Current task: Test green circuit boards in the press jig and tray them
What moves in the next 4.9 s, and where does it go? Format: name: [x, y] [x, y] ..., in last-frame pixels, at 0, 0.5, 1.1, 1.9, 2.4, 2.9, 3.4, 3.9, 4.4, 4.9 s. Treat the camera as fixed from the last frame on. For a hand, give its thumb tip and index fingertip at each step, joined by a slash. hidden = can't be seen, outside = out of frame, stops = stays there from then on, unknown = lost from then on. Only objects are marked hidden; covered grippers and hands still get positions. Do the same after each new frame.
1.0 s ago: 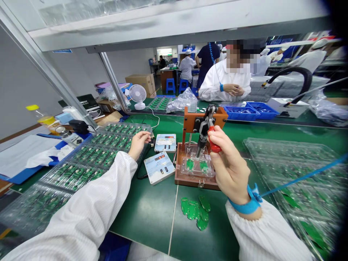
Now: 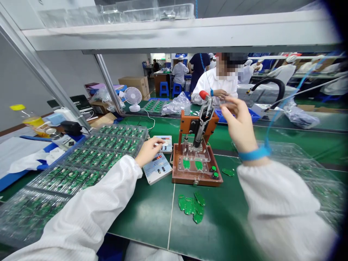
green circuit board: [186, 165] [188, 163] [201, 206] hidden hidden hidden hidden hidden hidden hidden
green circuit board: [199, 165] [201, 166] [204, 203] [257, 165] [255, 164] [255, 164] [255, 164] hidden hidden hidden
green circuit board: [182, 202] [182, 202] hidden hidden hidden [184, 203] [186, 198] [188, 164] stops
green circuit board: [200, 199] [200, 199] [200, 199] [200, 199] [200, 199] [200, 199] [203, 203] [200, 164] stops
left hand: [163, 145]/[166, 145] [188, 165]/[190, 158] [188, 207]/[191, 203] [194, 211]/[199, 212] [187, 196]/[190, 199] [184, 215]/[181, 202] [184, 207]/[186, 197] [188, 169]/[188, 161] [189, 169]/[188, 163] [187, 172]/[188, 165]
right hand: [220, 109]/[223, 99] [199, 162]/[198, 159] [197, 205]/[199, 202] [256, 159]/[256, 158] [250, 149]/[254, 150] [207, 210]/[199, 194] [207, 212]/[200, 199] [200, 169]/[197, 160] [200, 169]/[197, 162] [201, 171]/[197, 164]

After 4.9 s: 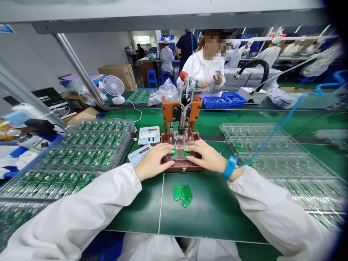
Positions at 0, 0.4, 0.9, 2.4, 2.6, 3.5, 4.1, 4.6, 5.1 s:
red-handled press lever: [183, 75] [183, 75] [185, 66] [188, 125] stops
left hand: [173, 161]/[175, 154] [173, 167]/[175, 154] [154, 143]/[157, 141] [155, 161]/[154, 139] [154, 161]/[153, 139] [148, 164]/[149, 139] [149, 164]/[150, 140] [125, 127]/[124, 129] [129, 128]/[129, 128]
right hand: [187, 158]/[184, 152] [208, 123]/[204, 120] [186, 46]/[180, 63] [181, 141]/[183, 124] [181, 141]/[182, 124] [180, 142]/[184, 124] [178, 143]/[184, 125] [183, 140]/[183, 124] [182, 141]/[182, 124]

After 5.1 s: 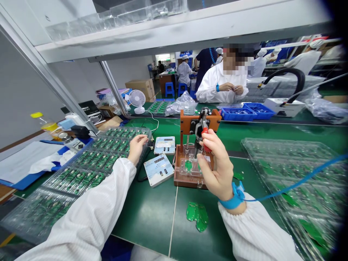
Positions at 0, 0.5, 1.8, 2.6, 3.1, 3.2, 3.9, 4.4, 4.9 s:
red-handled press lever: [206, 141] [206, 140] [206, 140] [206, 140] [206, 140] [205, 140] [203, 92] stops
green circuit board: [188, 166] [188, 166] [188, 166] [188, 166] [188, 166] [188, 166] [188, 166] [188, 167] [199, 199]
green circuit board: hidden hidden hidden [200, 167] [200, 167] [200, 167] [200, 167] [201, 171] [205, 197]
left hand: [148, 137]/[147, 137] [148, 135]/[148, 136] [148, 137]/[149, 136] [148, 137]/[149, 137] [149, 137]/[149, 137] [148, 137]/[149, 137] [153, 141]/[155, 139] [188, 166]/[190, 159] [190, 198]/[189, 192]
right hand: [199, 156]/[202, 140] [198, 158]/[205, 141] [200, 156]/[203, 141] [204, 154]/[201, 142] [205, 151]/[202, 142] [206, 150]/[202, 141] [213, 96]/[209, 91] [201, 164]/[199, 160] [197, 196]/[197, 190]

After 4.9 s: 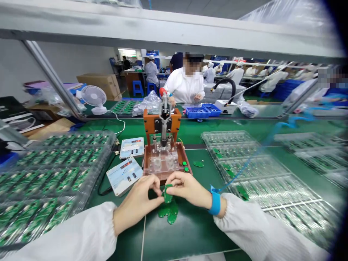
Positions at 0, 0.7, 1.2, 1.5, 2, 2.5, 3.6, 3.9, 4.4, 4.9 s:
red-handled press lever: [163, 92] [163, 92] [163, 92] [163, 92] [163, 92] [163, 92] [163, 92] [166, 81] [165, 128] [166, 137]
green circuit board: [169, 191] [211, 139] hidden hidden hidden hidden hidden hidden hidden hidden
green circuit board: [163, 211] [163, 211] [163, 211] [164, 210] [163, 208] [157, 167] stops
green circuit board: [174, 207] [174, 207] [174, 207] [174, 207] [173, 207] [173, 165] [167, 165] stops
left hand: [160, 197]/[158, 192] [158, 207]/[160, 210] [157, 205]/[160, 208] [160, 215]/[163, 210] [162, 216]/[166, 209] [157, 171]/[159, 166] [122, 147]/[128, 148] [126, 151]/[131, 151] [133, 160]/[133, 150] [139, 176]/[138, 151]
right hand: [165, 193]/[166, 187] [209, 134]/[210, 133] [207, 130]/[210, 131] [190, 178]/[191, 180] [175, 216]/[172, 206] [174, 171]/[171, 163] [182, 101]/[178, 98] [164, 62]/[156, 72] [171, 139]/[158, 128] [165, 150]/[158, 141]

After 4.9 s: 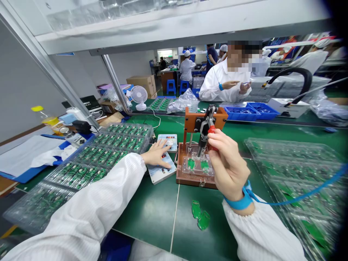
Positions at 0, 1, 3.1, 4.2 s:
left hand: [171, 170]/[171, 146] [165, 171]/[167, 146] [114, 189]/[113, 191] [108, 183]/[107, 182]
right hand: [210, 151]/[208, 140] [208, 154]/[209, 139] [201, 156]/[212, 141] [201, 157]/[205, 142]

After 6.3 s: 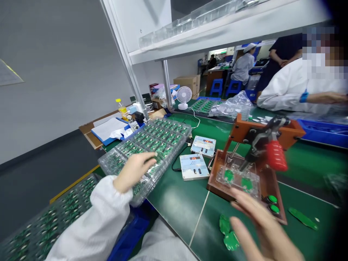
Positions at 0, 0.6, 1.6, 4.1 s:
red-handled press lever: [276, 155] [276, 155] [273, 156] [252, 86]
green circuit board: hidden [238, 226] [253, 229] [253, 229]
left hand: [157, 162]/[159, 159] [212, 216]/[215, 216] [210, 198]/[213, 203] unknown

